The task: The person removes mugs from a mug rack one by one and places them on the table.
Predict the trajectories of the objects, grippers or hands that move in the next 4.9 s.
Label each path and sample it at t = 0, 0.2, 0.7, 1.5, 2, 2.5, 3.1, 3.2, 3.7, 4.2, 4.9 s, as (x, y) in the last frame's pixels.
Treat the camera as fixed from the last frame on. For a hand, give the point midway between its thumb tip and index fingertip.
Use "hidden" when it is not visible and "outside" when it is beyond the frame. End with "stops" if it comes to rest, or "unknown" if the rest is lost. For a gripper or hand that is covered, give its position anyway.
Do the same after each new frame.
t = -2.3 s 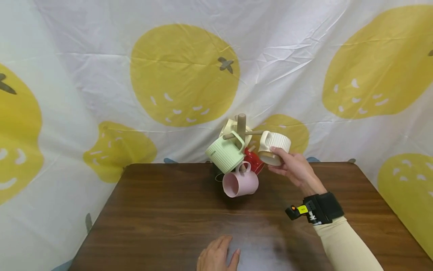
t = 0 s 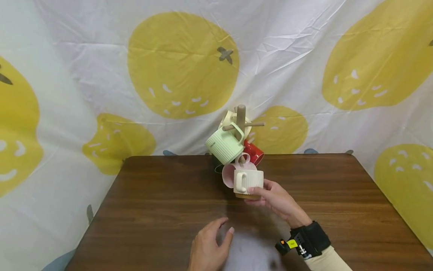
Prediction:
white ribbed mug: (248, 183) (246, 188) (238, 199) (232, 207) (230, 208) (224, 208) (201, 208) (198, 210) (176, 211) (156, 215) (150, 217)
left hand: (226, 217) (227, 214) (225, 208) (223, 208) (223, 212) (217, 213) (197, 216) (193, 217) (172, 218) (155, 222) (151, 224)
right hand: (243, 181) (241, 186) (236, 197) (231, 204) (228, 206) (223, 206) (230, 204) (232, 203) (237, 201) (242, 201) (244, 201)

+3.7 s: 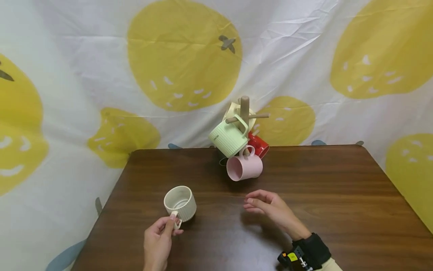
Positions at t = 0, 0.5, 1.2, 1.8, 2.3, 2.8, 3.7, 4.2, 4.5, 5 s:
white ribbed mug: (181, 204) (161, 208) (156, 210) stops
left hand: (177, 212) (161, 215) (157, 216) (153, 218) (152, 219) (149, 218) (144, 212) (150, 213) (153, 214) (159, 214)
right hand: (242, 195) (246, 194) (248, 195) (248, 195) (247, 195) (247, 195) (244, 192) (242, 185) (245, 181) (246, 175)

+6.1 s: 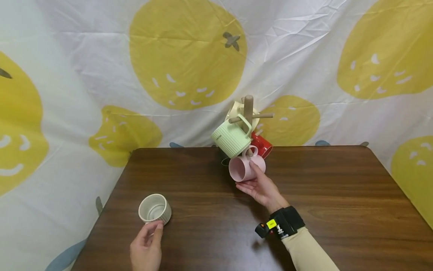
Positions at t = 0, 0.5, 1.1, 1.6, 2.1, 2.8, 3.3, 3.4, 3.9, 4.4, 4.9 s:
pink mug: (247, 168) (247, 167) (248, 168) (247, 168) (248, 170) (248, 176) (243, 186) (241, 189) (235, 199) (235, 206) (238, 209)
left hand: (163, 215) (172, 215) (175, 217) (177, 217) (179, 217) (181, 216) (186, 216) (187, 217) (191, 215) (202, 207) (211, 201)
right hand: (243, 166) (244, 163) (245, 161) (245, 161) (246, 163) (247, 168) (242, 177) (240, 180) (234, 190) (232, 197) (234, 198)

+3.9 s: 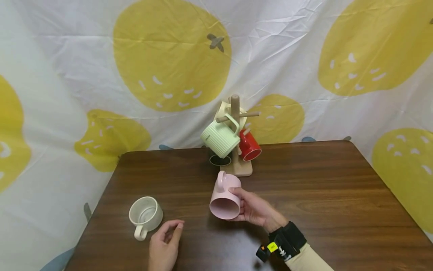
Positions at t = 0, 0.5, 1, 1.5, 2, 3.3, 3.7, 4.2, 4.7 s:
pink mug: (225, 196) (225, 203) (228, 207) (228, 210) (228, 216) (230, 226) (231, 228) (231, 229) (225, 223)
left hand: (183, 215) (193, 207) (202, 200) (206, 193) (216, 195) (218, 214) (215, 217) (215, 217) (207, 214)
right hand: (225, 189) (223, 195) (225, 196) (225, 198) (224, 203) (224, 213) (224, 213) (226, 211) (230, 205)

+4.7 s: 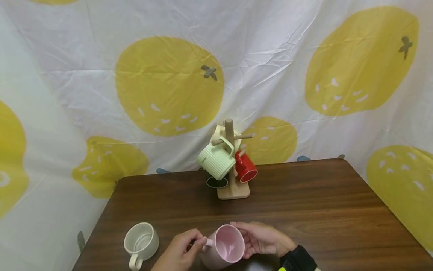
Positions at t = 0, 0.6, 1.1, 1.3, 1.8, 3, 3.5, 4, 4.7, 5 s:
pink mug: (223, 246) (211, 238) (201, 235) (196, 235) (191, 235) stops
left hand: (204, 237) (191, 236) (185, 239) (182, 240) (180, 240) (177, 244) (176, 242) (178, 244) (173, 230) (184, 217)

